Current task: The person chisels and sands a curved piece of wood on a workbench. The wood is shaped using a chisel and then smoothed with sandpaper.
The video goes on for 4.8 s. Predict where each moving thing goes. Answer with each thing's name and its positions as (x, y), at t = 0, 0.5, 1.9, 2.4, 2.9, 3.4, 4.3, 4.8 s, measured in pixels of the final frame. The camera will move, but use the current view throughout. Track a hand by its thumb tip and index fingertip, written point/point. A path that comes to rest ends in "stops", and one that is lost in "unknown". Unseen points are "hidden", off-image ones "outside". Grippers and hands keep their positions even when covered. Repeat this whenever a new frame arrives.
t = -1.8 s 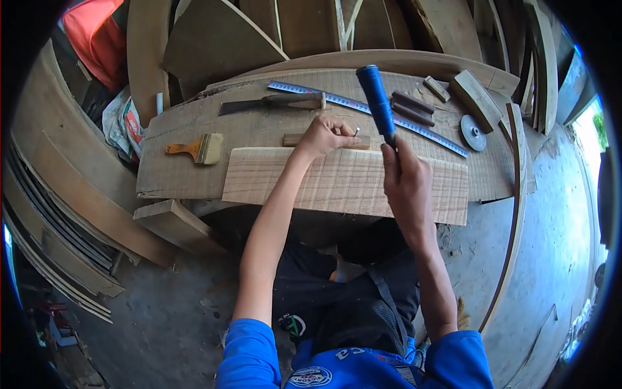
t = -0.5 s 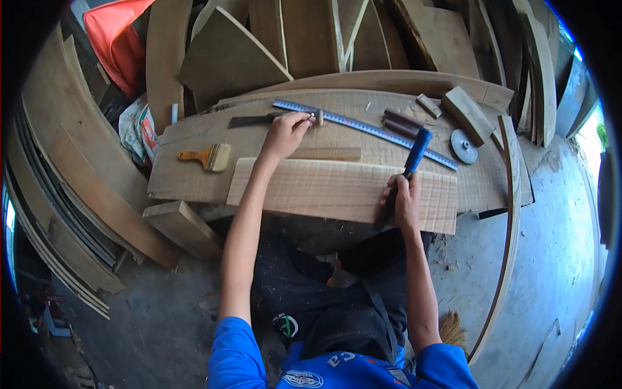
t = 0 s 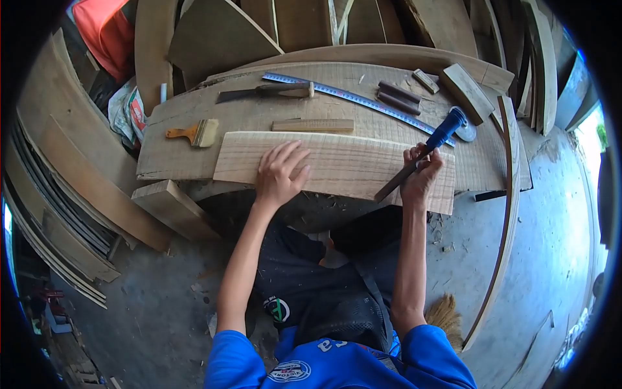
blue-handled chisel: (421, 156) (414, 180) (358, 208) (349, 194) (384, 223) (412, 274) (371, 239) (371, 245)
curved light wooden plank: (336, 167) (334, 171) (325, 170) (329, 170) (325, 175) (332, 172) (327, 172) (336, 176)
left hand: (307, 167)/(306, 152) (303, 160)/(306, 147) (264, 112)/(258, 105) (265, 116)/(260, 109) (263, 115)/(257, 109) (260, 113)/(255, 107) stops
right hand: (442, 149)/(424, 140) (416, 168)/(413, 158) (370, 234)/(363, 205) (364, 221)/(356, 193) (396, 245)/(390, 226) (421, 293)/(412, 270) (383, 262)/(373, 235) (377, 269)/(370, 243)

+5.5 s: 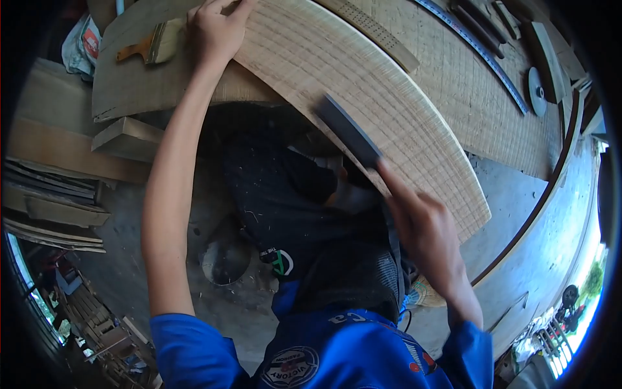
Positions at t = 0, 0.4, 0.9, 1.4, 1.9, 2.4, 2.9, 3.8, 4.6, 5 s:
blue-handled chisel: (377, 162) (423, 237) (409, 209) (379, 133) (452, 224) (396, 217) (278, 198) (258, 39) (296, 166) (299, 173)
curved light wooden plank: (364, 99) (361, 103) (358, 102) (353, 95) (371, 111) (426, 157) (368, 111) (373, 81) (383, 65) (391, 70)
left hand: outside outside outside outside outside (388, 240)/(377, 221) (288, 209)/(294, 199) (267, 43)/(263, 58) (303, 165)/(301, 191) (302, 168)/(298, 198)
right hand: (391, 206)/(388, 164) (422, 268)/(424, 238) (416, 243)/(414, 209) (393, 172)/(390, 127) (461, 254)/(461, 226) (388, 266)/(411, 238) (419, 206)/(460, 155) (456, 164)/(477, 97) (456, 162)/(482, 104) (463, 134)/(490, 90)

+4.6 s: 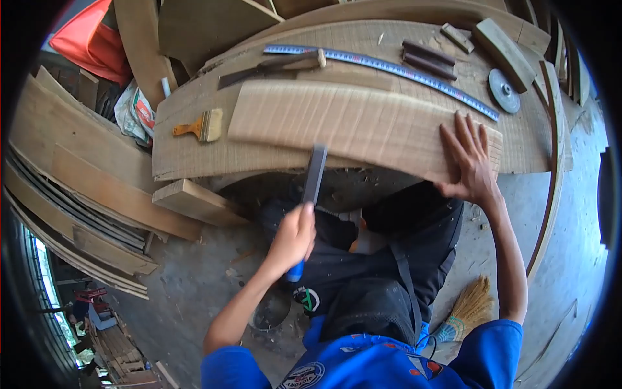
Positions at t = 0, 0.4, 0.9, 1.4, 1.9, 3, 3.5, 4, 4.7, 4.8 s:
blue-handled chisel: (307, 209) (309, 213) (318, 223) (307, 206) (305, 191) (229, 160) (212, 156) (219, 157) (350, 158) (335, 159)
curved light wooden plank: (364, 126) (371, 128) (372, 130) (369, 130) (370, 142) (371, 138) (369, 144) (373, 143) stops
left hand: (311, 208)/(312, 227) (310, 210)/(310, 232) (320, 219)/(321, 241) (308, 203)/(308, 226) (307, 187)/(309, 211) (240, 154)/(215, 172) (229, 147)/(198, 164) (239, 147)/(211, 163) (379, 158)/(331, 167) (365, 157)/(315, 169)
right hand: (438, 185)/(444, 128) (432, 159)/(450, 113) (386, 102)/(383, 93) (385, 102)/(382, 92) (380, 112)/(376, 104) (432, 149)/(445, 107) (430, 149)/(440, 109) stops

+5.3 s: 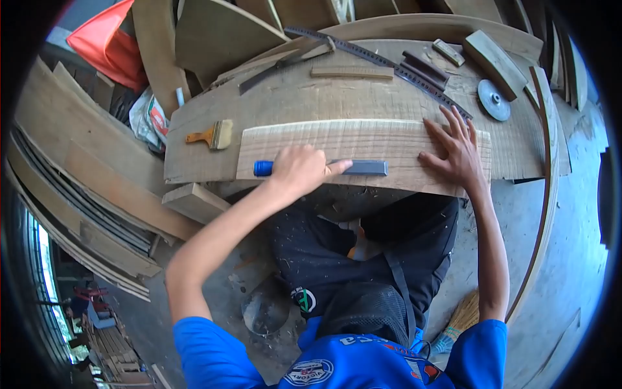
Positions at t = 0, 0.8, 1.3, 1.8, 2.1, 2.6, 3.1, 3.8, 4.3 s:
blue-handled chisel: (321, 168) (333, 176) (316, 186) (414, 214) (467, 231) (447, 202) (462, 208) (464, 213) (458, 204)
curved light wooden plank: (364, 154) (378, 152) (374, 153) (385, 159) (385, 159) (373, 149) (370, 150) (381, 152) (367, 148)
left hand: (343, 170)/(301, 177) (354, 176)/(314, 183) (341, 184)/(301, 193) (412, 229)/(415, 229) (292, 128)/(280, 109) (284, 130)/(271, 115) (285, 132)/(265, 129) (281, 135)/(265, 134) (283, 135)/(265, 135)
right hand: (420, 155)/(428, 120) (420, 153)/(428, 120) (422, 153)/(428, 122) (396, 261)/(418, 216) (472, 252)/(479, 247) (466, 221)/(449, 199) (479, 225)/(463, 201) (479, 233)/(469, 208) (474, 226)/(462, 197)

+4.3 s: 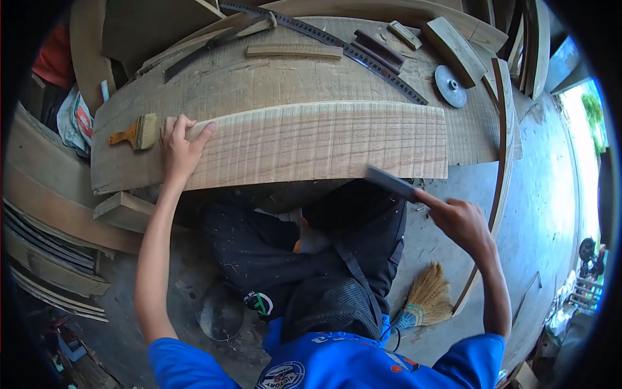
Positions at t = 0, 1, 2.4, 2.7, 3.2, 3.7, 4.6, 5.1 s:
blue-handled chisel: (416, 195) (426, 156) (280, 84) stops
curved light wooden plank: (317, 142) (284, 146) (288, 151) (287, 149) (290, 141) (292, 144) (296, 147) (291, 149)
curled dark sandpaper: (378, 52) (378, 52) (325, 148) (307, 141) (323, 137) (368, 133) (342, 154) (352, 153)
right hand: (433, 215)/(421, 188) (438, 169)/(436, 156) (328, 172)/(337, 156) (302, 146)/(303, 137) (285, 145)/(301, 101) (367, 123)/(372, 97) (339, 151)/(344, 128) (336, 144)/(348, 119)

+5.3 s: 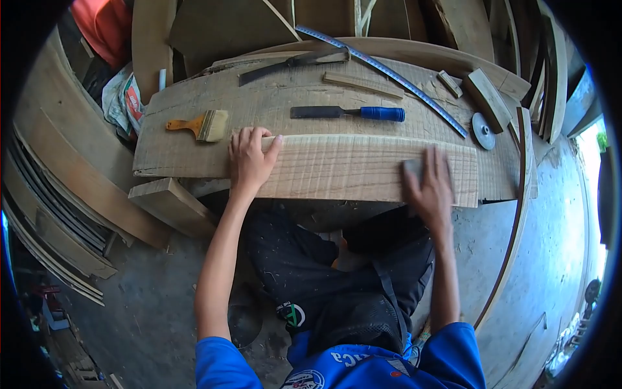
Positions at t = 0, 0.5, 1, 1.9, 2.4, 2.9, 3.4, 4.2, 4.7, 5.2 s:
curved light wooden plank: (357, 168) (385, 170) (389, 169) (389, 169) (389, 169) (377, 167) (377, 167) (358, 168) (347, 166) (360, 169)
curled dark sandpaper: (426, 181) (360, 179) (463, 195) (464, 194) (461, 193) (380, 170) (339, 180) (315, 180) (379, 161) (467, 180)
left hand: (279, 139)/(267, 137) (281, 136)/(270, 134) (368, 129)/(372, 113) (406, 138)/(402, 122) (400, 127)/(399, 106) (261, 156)/(249, 132) (262, 159)/(251, 135) (256, 159)/(247, 138) (256, 160)/(246, 140) (243, 161)/(241, 143)
right hand: (413, 169)/(435, 149) (336, 178)/(362, 147) (454, 178)/(479, 172) (454, 178)/(478, 172) (453, 175)/(479, 173) (354, 168)/(377, 143) (313, 182)/(331, 157) (292, 183)/(303, 154) (363, 154)/(373, 131) (449, 167)/(465, 149)

